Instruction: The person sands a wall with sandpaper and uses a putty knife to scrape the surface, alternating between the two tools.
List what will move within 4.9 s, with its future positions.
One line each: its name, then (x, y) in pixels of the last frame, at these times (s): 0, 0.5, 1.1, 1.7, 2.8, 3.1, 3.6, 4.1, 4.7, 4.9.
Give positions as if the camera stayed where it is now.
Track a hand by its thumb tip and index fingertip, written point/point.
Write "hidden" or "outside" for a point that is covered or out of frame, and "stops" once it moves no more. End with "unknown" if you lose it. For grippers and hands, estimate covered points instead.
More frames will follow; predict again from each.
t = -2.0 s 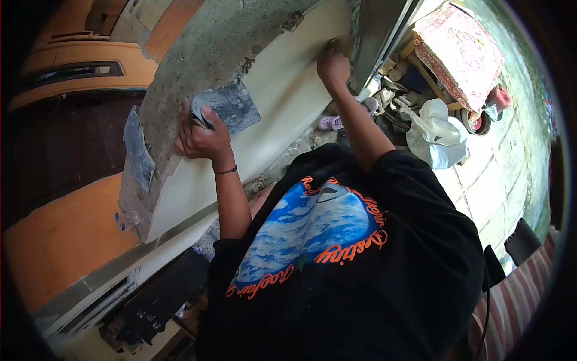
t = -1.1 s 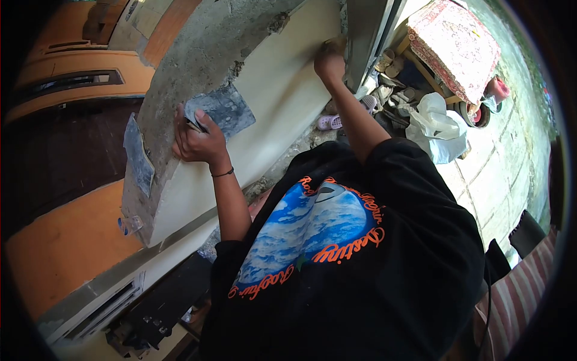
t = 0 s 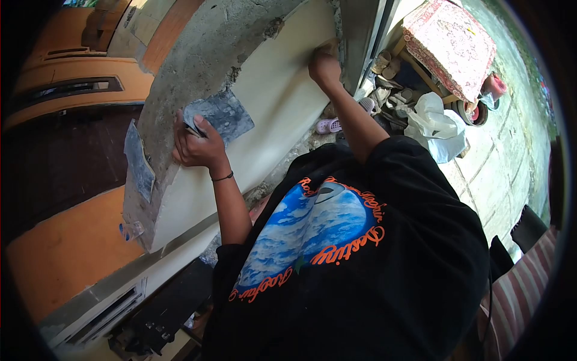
gray sandpaper with tan backing: (325, 51) (317, 48) (328, 39) (335, 37) (328, 25) (326, 14) (325, 15) (282, 58) (327, 53) (310, 52)
right hand: (315, 60)/(317, 60) (306, 60)/(312, 58) (317, 47)/(328, 37) (324, 38)/(327, 34) (308, 41)/(329, 21) (305, 31)/(319, 9) (302, 34)/(326, 9) (268, 86)/(275, 48) (314, 60)/(334, 41) (297, 69)/(311, 60)

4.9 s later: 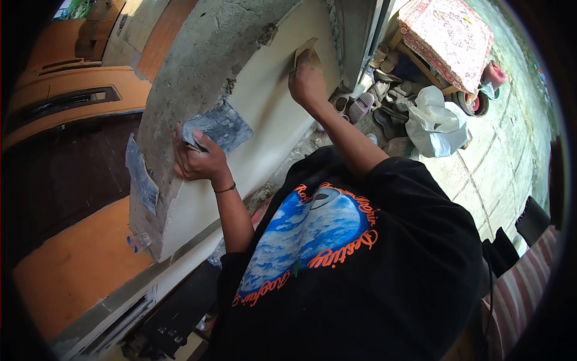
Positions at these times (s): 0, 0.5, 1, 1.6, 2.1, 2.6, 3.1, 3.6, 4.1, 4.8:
gray sandpaper with tan backing: (307, 54) (327, 59) (324, 59) (315, 60) (309, 73) (294, 78) (295, 74) (307, 71) (280, 96) (281, 95)
right hand: (294, 73)/(308, 62) (316, 64)/(327, 59) (315, 70)/(318, 69) (304, 74)/(313, 67) (294, 87)/(300, 86) (280, 95)/(300, 78) (284, 92)/(305, 73) (290, 86)/(300, 87) (275, 114)/(291, 91) (273, 118)/(284, 101)

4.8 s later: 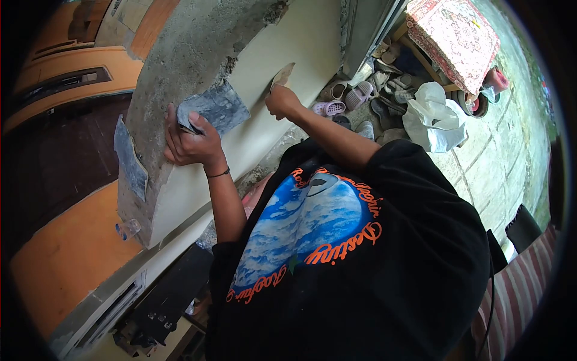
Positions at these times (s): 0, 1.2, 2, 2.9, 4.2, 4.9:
gray sandpaper with tan backing: (281, 78) (293, 70) (293, 63) (269, 80) (267, 91) (284, 77)
right hand: (271, 101)/(283, 84) (279, 91)/(302, 72) (281, 86)/(299, 65) (265, 106)/(284, 79) (269, 120)/(269, 122) (281, 85)/(285, 85)

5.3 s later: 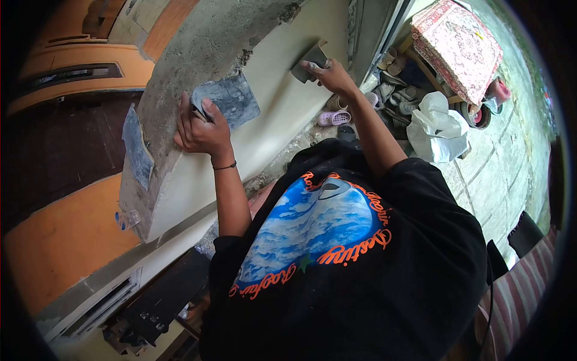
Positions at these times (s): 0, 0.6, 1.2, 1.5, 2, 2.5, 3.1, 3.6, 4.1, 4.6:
gray sandpaper with tan backing: (310, 62) (304, 56) (299, 56) (315, 45) (304, 51) (280, 65) (313, 37) (280, 58) (272, 60) (324, 22)
right hand: (302, 65)/(311, 74) (314, 33)/(301, 48) (303, 41)/(296, 48) (328, 32)/(314, 36) (321, 39)/(306, 43) (303, 50)/(288, 53) (330, 30)/(313, 31) (300, 39)/(283, 49) (291, 35)/(277, 46) (341, 9)/(334, 13)

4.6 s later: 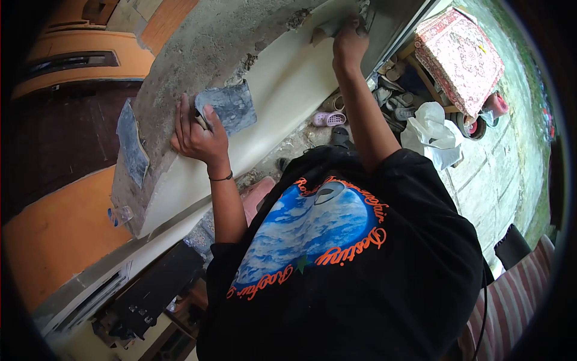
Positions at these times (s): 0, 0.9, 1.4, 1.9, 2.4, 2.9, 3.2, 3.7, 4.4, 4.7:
worn blue-gray sandpaper sheet: (226, 108) (164, 202) stops
gray sandpaper with tan backing: (332, 29) (257, 110) (280, 90) (210, 160) (259, 107) (280, 90) (219, 144) (276, 93) (267, 97) (221, 139)
left hand: (205, 106)/(189, 101) (148, 207)/(146, 197) (153, 204)/(145, 188) stops
right hand: (351, 18)/(342, 21) (249, 128)/(258, 105) (268, 108)/(279, 90) (212, 175)/(209, 156) (251, 125)/(259, 107) (273, 91)/(278, 87) (205, 157)/(218, 141) (277, 89)/(281, 85) (260, 96)/(270, 91) (208, 145)/(222, 128)

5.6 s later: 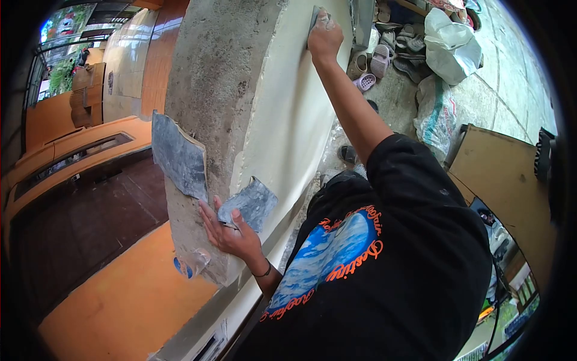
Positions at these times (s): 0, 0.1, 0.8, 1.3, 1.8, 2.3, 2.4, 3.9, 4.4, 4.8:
worn blue-gray sandpaper sheet: hidden hidden (249, 204) (259, 193) (268, 170) (260, 203) (260, 202) (257, 206) (247, 228) (275, 236)
gray sandpaper with tan backing: (317, 20) (305, 36) (308, 16) outside (338, 25) outside outside outside (311, 154) (305, 158)
right hand: (315, 17)/(316, 18) (299, 41)/(303, 30) (294, 22)/(305, 7) outside (339, 16)/(335, 21) outside (304, 3)/outside outside (307, 142)/(311, 150) (295, 136)/(290, 146)

